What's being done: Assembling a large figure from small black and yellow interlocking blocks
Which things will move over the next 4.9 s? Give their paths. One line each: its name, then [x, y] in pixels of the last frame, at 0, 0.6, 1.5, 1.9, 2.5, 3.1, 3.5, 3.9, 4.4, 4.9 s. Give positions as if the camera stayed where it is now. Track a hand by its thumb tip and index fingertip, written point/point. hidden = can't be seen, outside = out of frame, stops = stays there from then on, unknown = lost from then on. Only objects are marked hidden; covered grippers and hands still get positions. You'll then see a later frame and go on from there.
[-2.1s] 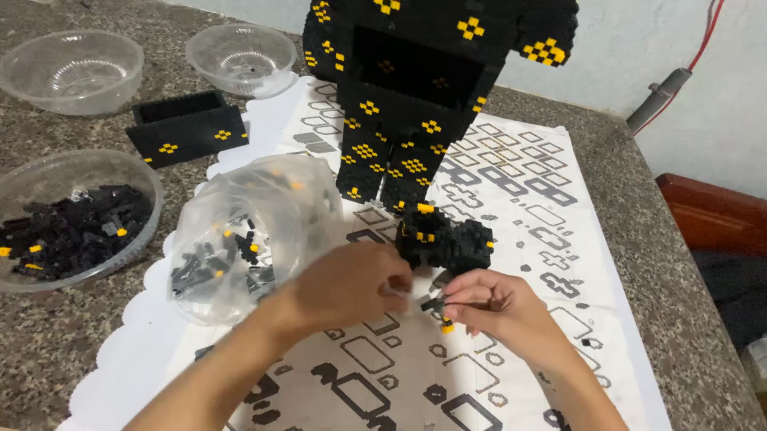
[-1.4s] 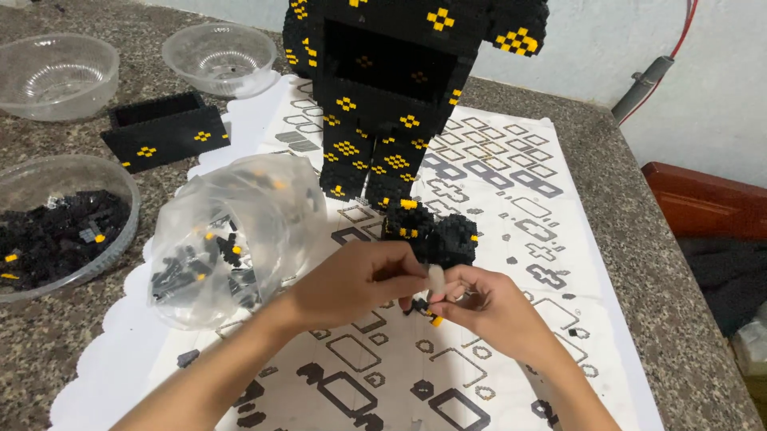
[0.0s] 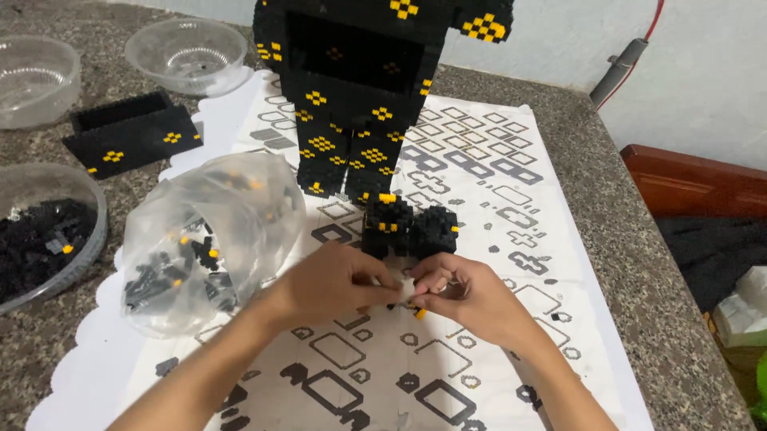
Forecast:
small white plastic hammer: [405, 290] [399, 280] [418, 282] [422, 288] [425, 286] [417, 291] [415, 290] [422, 279] [417, 289] [420, 284]
left hand: [393, 294]/[399, 300] [393, 282]/[397, 282] [413, 285]/[423, 285] [418, 292]/[426, 292] [418, 293]/[430, 296] [418, 298]/[422, 303] [422, 286]/[396, 323] [414, 296]/[398, 308] [422, 291]/[411, 317] [419, 289]/[423, 280]
right hand: [415, 302]/[411, 278] [415, 297]/[408, 286] [400, 333]/[397, 271] [406, 327]/[403, 268] [408, 327]/[400, 268] [407, 327]/[397, 269] [405, 325]/[399, 270] [410, 326]/[402, 275] [413, 326]/[399, 271] [407, 323]/[409, 275]

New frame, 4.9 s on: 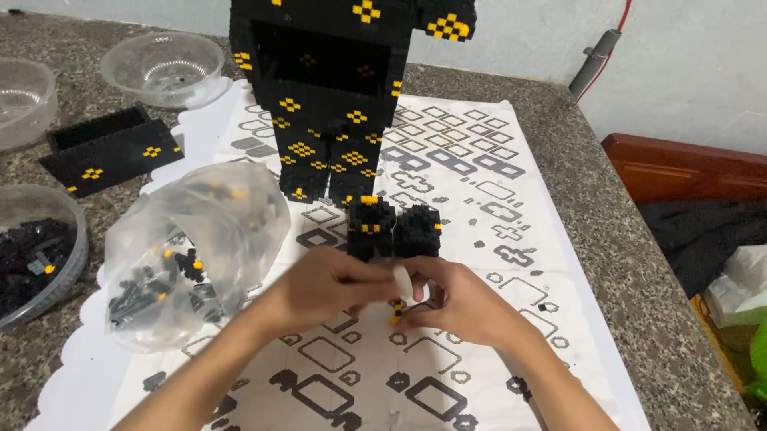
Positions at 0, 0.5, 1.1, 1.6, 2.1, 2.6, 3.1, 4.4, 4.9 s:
small white plastic hammer: [403, 283] [359, 291] [343, 294] stops
small black and yellow block assembly: [398, 309] [398, 303] [397, 293] [395, 294] stops
left hand: [398, 287]/[403, 278] [351, 292]/[359, 277] [174, 255]/[173, 252] [194, 266]/[185, 241] [209, 276]/[247, 215] [227, 227]/[243, 223] [208, 216]/[216, 214] [181, 224]/[183, 232] [189, 256]/[188, 243]
right hand: [390, 322]/[391, 275] [393, 324]/[387, 283] [395, 311]/[378, 277] [394, 315]/[379, 277] [391, 316]/[378, 279] stops

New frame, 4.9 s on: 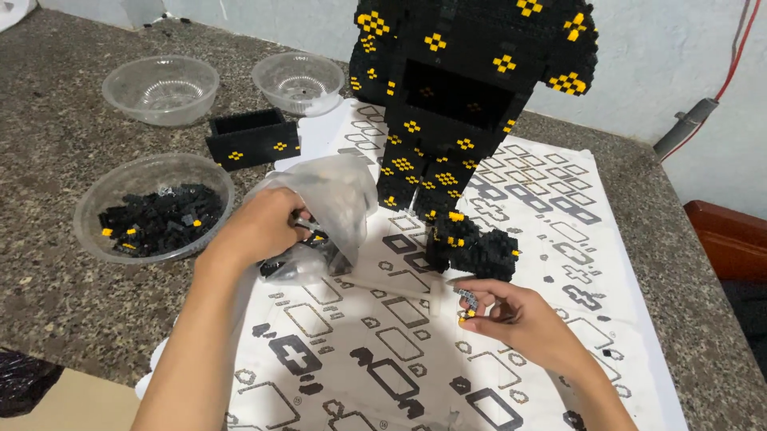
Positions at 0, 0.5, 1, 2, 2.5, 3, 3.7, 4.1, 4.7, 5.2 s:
small black and yellow block assembly: [467, 305] [468, 306] [468, 304] [467, 305] [468, 304] [468, 305] [476, 310] [484, 316] stops
tiny black brick: hidden hidden hidden hidden hidden hidden [321, 244] [480, 301] [475, 292] [473, 291]
left hand: [302, 234]/[302, 224] [290, 254]/[311, 233] [262, 242]/[305, 234] [276, 237]/[299, 233] [273, 233]/[297, 230] [266, 226]/[291, 231] [314, 248]/[325, 246] [473, 302]/[480, 289] [469, 293]/[475, 286] [467, 295]/[469, 287]
right hand: [465, 323]/[453, 289] [465, 325]/[453, 289] [464, 324]/[454, 289] [464, 323]/[454, 289] [465, 324]/[454, 288] [466, 326]/[455, 289] [468, 328]/[459, 291] [466, 322]/[463, 291] [475, 302]/[465, 303] [483, 298]/[460, 300]

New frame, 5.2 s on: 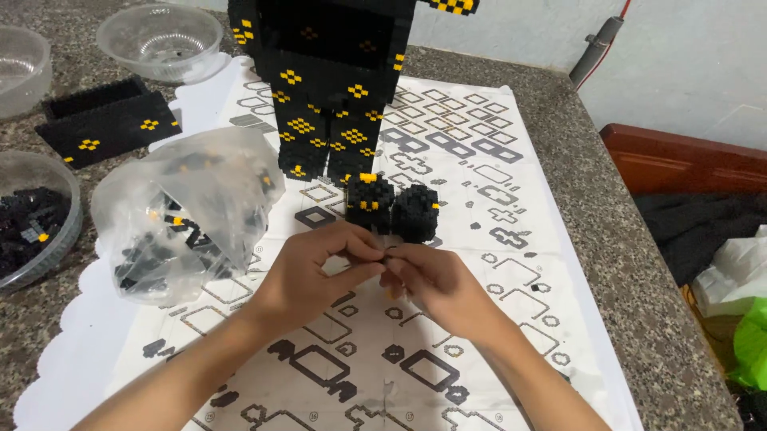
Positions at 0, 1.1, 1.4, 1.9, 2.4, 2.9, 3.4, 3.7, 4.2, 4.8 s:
tiny black brick: [385, 257] [386, 295] [388, 277] [383, 262] [379, 267] [378, 268] [375, 268] [375, 265] [399, 240] [444, 209]
left hand: [377, 264]/[378, 255] [385, 293]/[375, 303] [380, 277]/[377, 285] [371, 264]/[371, 255] [365, 265]/[380, 259] [365, 269]/[378, 257] [369, 275]/[370, 267] [365, 270]/[361, 273] [335, 246]/[348, 257] [184, 210]/[192, 199]
right hand: [397, 263]/[376, 269] [391, 298]/[382, 312] [397, 284]/[381, 270] [394, 277]/[380, 262] [390, 274]/[372, 267] [395, 271]/[379, 279] [388, 283]/[375, 269] [387, 279]/[374, 269] [405, 250]/[394, 246] [455, 211]/[428, 221]

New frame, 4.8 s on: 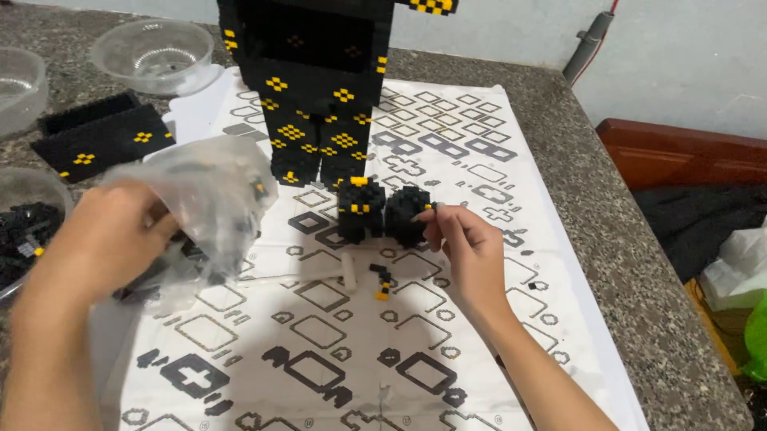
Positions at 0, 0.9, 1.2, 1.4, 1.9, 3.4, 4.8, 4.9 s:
small black and yellow block assembly: [383, 283] [383, 283] [383, 283] [383, 283] [385, 280] [396, 273] [401, 268] [400, 268]
tiny black brick: [433, 208] [399, 243] [397, 241] [390, 235] [392, 240] [391, 242] [394, 251] [393, 252]
left hand: [174, 218]/[182, 207] [400, 250]/[401, 234] [390, 238]/[394, 232] [379, 234]/[385, 230] [384, 238]/[389, 235] [382, 245]/[388, 237] [384, 255]/[388, 243] [383, 254]/[388, 242]
right hand: [443, 209]/[417, 220] [406, 248]/[403, 238] [403, 245]/[398, 237] [408, 256]/[399, 242] [392, 289]/[388, 263] [399, 285]/[392, 249] [406, 265]/[400, 244] [405, 265]/[400, 244]

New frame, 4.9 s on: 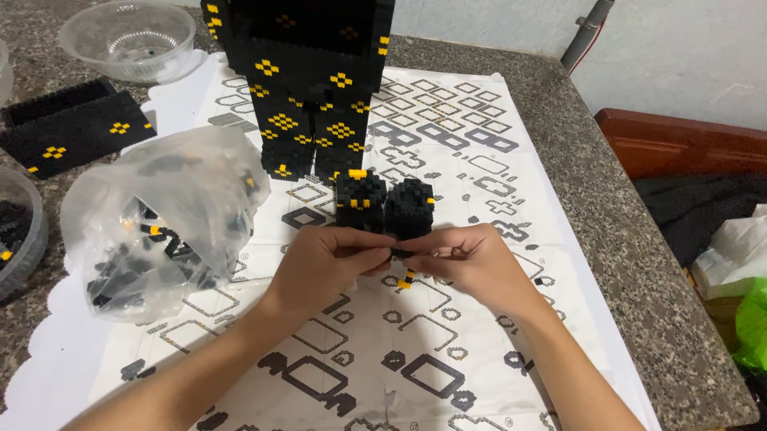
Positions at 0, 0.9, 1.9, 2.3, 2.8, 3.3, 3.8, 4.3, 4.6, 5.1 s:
small white plastic hammer: hidden hidden hidden [348, 270] [385, 255] [394, 255] [382, 267] [405, 258] [394, 268] [414, 265]
small black and yellow block assembly: [405, 269] [405, 270] [410, 278] [401, 288] [398, 288] [398, 290] stops
tiny black brick: [397, 251] [399, 252] [404, 262] [389, 280] [386, 279] [383, 281] hidden hidden hidden hidden
left hand: [386, 255]/[390, 241] [387, 254]/[390, 244] [390, 261]/[392, 250] [328, 273]/[323, 260] [367, 257]/[362, 277] [376, 257]/[379, 273] [370, 270]/[371, 282] [393, 260]/[402, 264] [390, 276]/[395, 273] [400, 271]/[409, 276]
right hand: [411, 265]/[404, 243] [408, 269]/[403, 243] [418, 272]/[411, 243] [407, 281]/[400, 267] [406, 300]/[400, 259] [405, 300]/[399, 262] [405, 301]/[398, 263] [398, 314]/[395, 263] [400, 310]/[387, 261] [394, 310]/[427, 279]

